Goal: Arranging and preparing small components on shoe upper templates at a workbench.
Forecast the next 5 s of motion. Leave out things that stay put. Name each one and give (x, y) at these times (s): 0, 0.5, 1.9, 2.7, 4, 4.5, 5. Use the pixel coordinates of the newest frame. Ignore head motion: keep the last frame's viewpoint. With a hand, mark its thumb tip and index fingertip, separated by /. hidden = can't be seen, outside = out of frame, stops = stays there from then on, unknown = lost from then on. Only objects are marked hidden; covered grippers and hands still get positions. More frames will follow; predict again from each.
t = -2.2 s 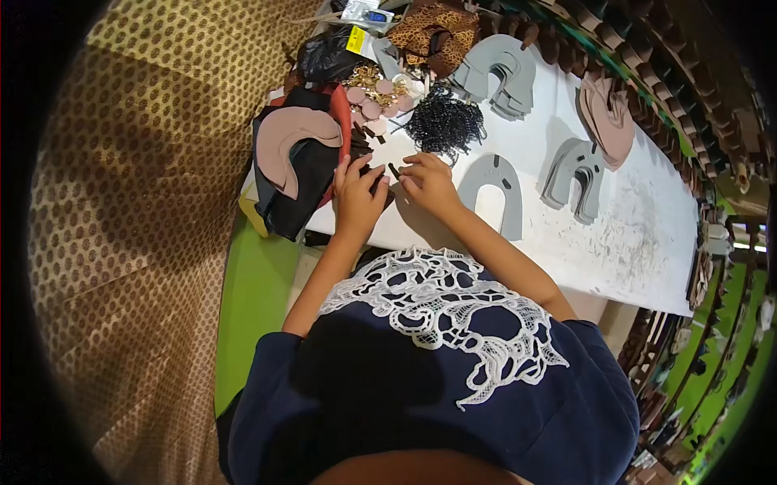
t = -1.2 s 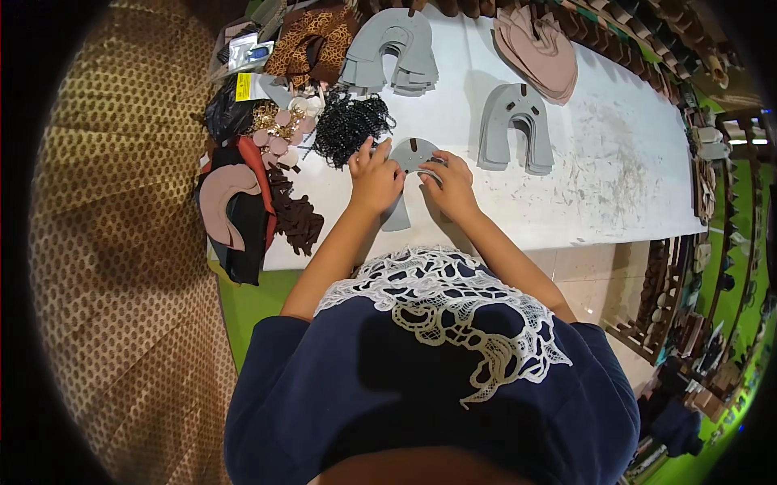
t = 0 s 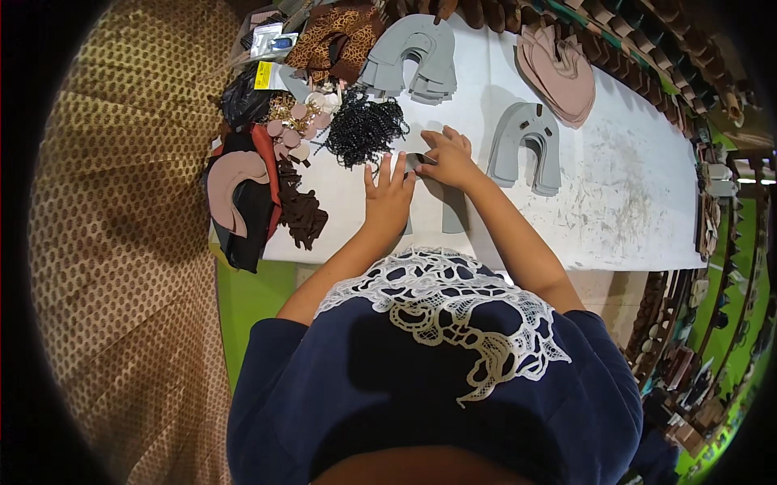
gray U-shaped shoe upper: (418, 165) (420, 174) (409, 182) (404, 183) (425, 167) stops
right hand: (420, 174)/(425, 163) (412, 153)/(418, 148) (422, 166)/(423, 165) (402, 179)/(400, 145) (443, 194)/(442, 178) stops

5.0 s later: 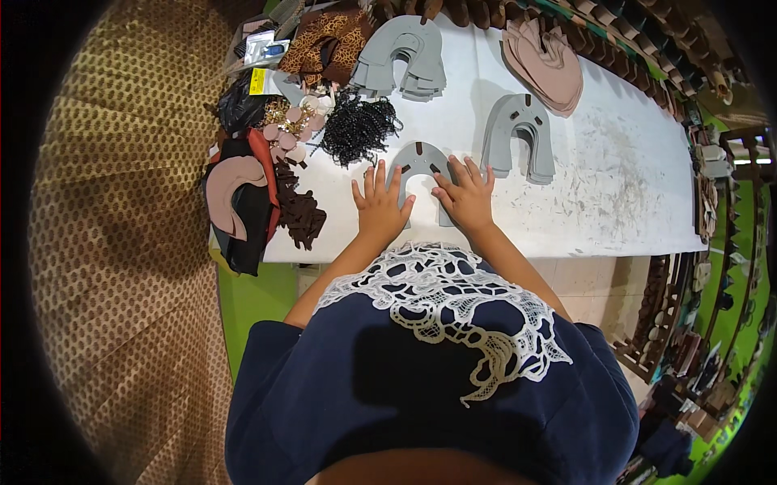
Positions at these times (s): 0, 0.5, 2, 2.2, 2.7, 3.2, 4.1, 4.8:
gray U-shaped shoe upper: (420, 164) (420, 164) (465, 162) (496, 159) (526, 117) stops
small dark brown strip: (406, 170) (406, 170) (445, 164) (475, 160) (511, 117) hidden hidden hidden
right hand: (436, 191)/(438, 176) (438, 191)/(437, 174) (490, 180)/(494, 179) (518, 181)/(522, 180) (546, 129)/(548, 131) (516, 136)/(530, 112) (498, 122)/(506, 104) (434, 87)/(432, 80)

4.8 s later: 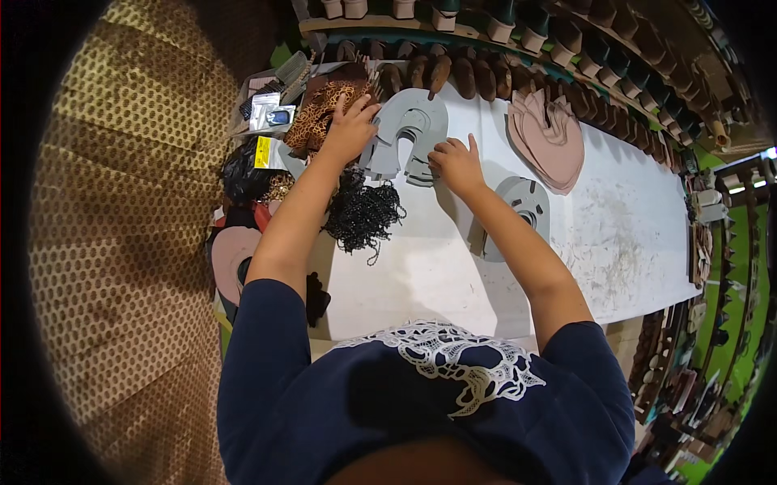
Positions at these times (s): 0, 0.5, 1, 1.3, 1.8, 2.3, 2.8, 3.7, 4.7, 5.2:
gray U-shaped shoe upper: (413, 114) (419, 170) (423, 252) (423, 247) (423, 247) (423, 247) (423, 247) (423, 247) (423, 247) (431, 248)
small dark brown strip: hidden hidden hidden hidden hidden hidden hidden (387, 271) (434, 251) (435, 252)
left hand: (368, 135)/(372, 132) (379, 197)/(378, 191) (402, 301)/(399, 288) (419, 270)/(416, 241) (409, 282)/(405, 257) (319, 281)/(315, 270) unknown
right hand: (437, 165)/(435, 157) (462, 215)/(460, 209) (444, 297)/(443, 282) (418, 272)/(423, 242) (426, 273)/(430, 260) (347, 269)/(344, 261) (306, 268)/(307, 259) (391, 275)/(395, 272) (439, 253)/(443, 253) (436, 254)/(440, 252)

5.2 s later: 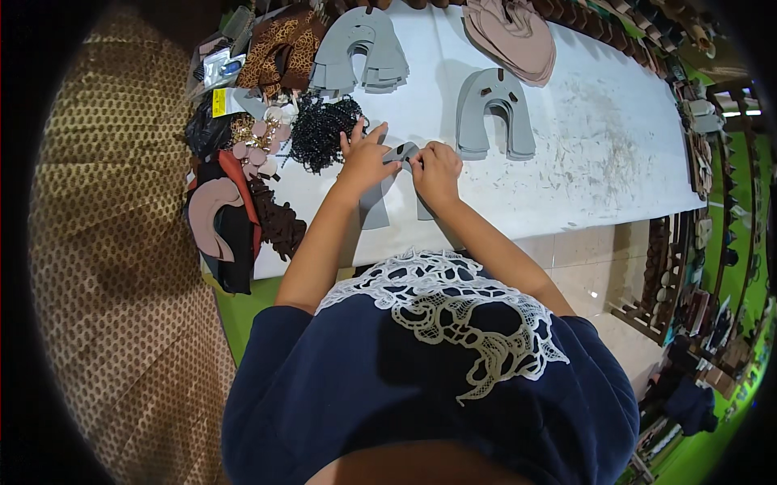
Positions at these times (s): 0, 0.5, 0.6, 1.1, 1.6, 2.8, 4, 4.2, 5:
left hand: (397, 168)/(389, 157) (399, 165)/(393, 160) (400, 165)/(395, 160) (405, 187)/(406, 168) (409, 185)/(402, 165) (398, 158)/(384, 154) (389, 155)/(382, 147) (380, 152)/(375, 137) (398, 174)/(400, 150)
right hand: (413, 163)/(417, 160) (413, 179)/(413, 164) (412, 179)/(413, 163) (423, 184)/(423, 172) (420, 187)/(422, 170) (415, 187)/(411, 166) (413, 186)/(410, 163) (415, 186)/(413, 163) (411, 181)/(408, 155)

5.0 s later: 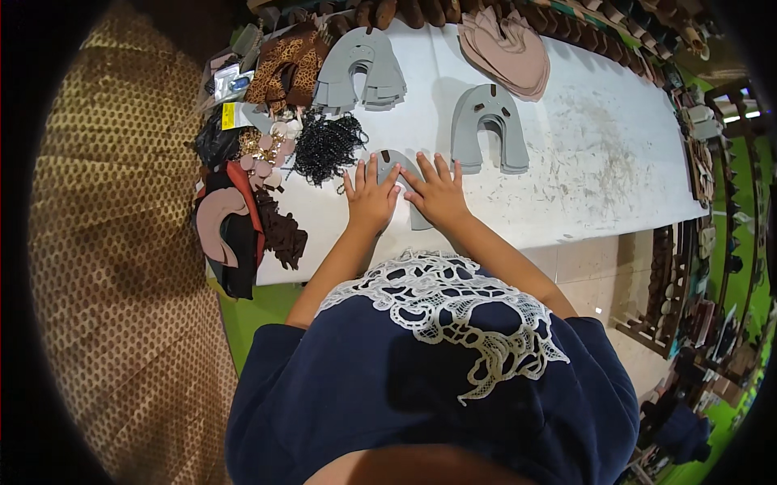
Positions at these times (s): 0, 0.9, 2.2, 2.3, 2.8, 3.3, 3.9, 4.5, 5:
gray U-shaped shoe upper: (391, 166) (391, 166) (391, 166) (391, 166) (391, 166) (391, 166) (391, 166) (382, 168) (387, 181)
small dark brown strip: hidden hidden (311, 204) (322, 202) (373, 192) (381, 178) (378, 178) hidden hidden
left hand: (396, 188)/(398, 165) (325, 221)/(316, 205) (309, 212)/(307, 207) (319, 209)/(316, 206) (370, 200)/(367, 197) (378, 181)/(373, 179) (378, 186)/(380, 181) (382, 194)/(382, 177) (389, 206)/(381, 184)
right hand: (408, 195)/(405, 170) (352, 214)/(344, 204) (319, 210)/(323, 204) (328, 210)/(332, 202) (375, 192)/(378, 187) (405, 180)/(405, 171) (400, 172)/(403, 153) (387, 175)/(395, 166) (383, 171)/(388, 170)

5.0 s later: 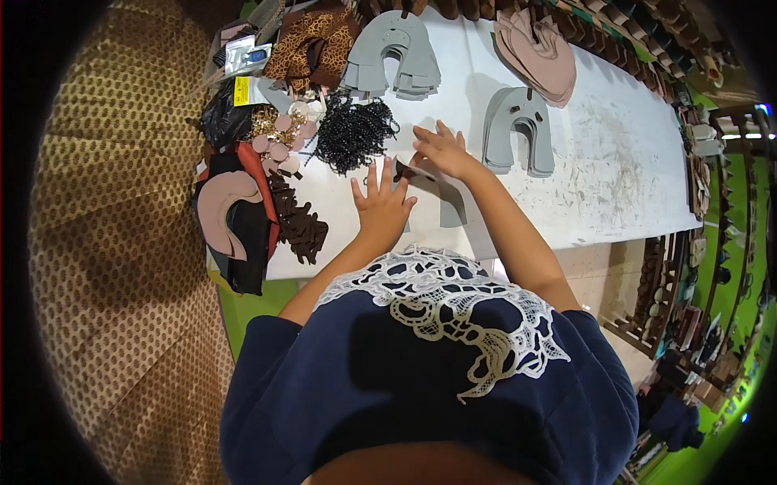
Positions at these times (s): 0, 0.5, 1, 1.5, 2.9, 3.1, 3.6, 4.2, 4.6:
left hand: (412, 200)/(405, 176) (411, 200)/(406, 174) (411, 199)/(391, 167) (410, 201)/(404, 172) (409, 201)/(400, 176) (409, 201)/(401, 176) (409, 200)/(407, 170) (401, 191)/(386, 164) (390, 178)/(387, 174)
right hand: (408, 163)/(411, 162) (413, 167)/(412, 164) (417, 160)/(415, 158) (413, 156)/(419, 155) (444, 177)/(441, 166) (444, 182)/(444, 169) (433, 184)/(436, 167) (441, 178)/(449, 158) (443, 175)/(449, 160)

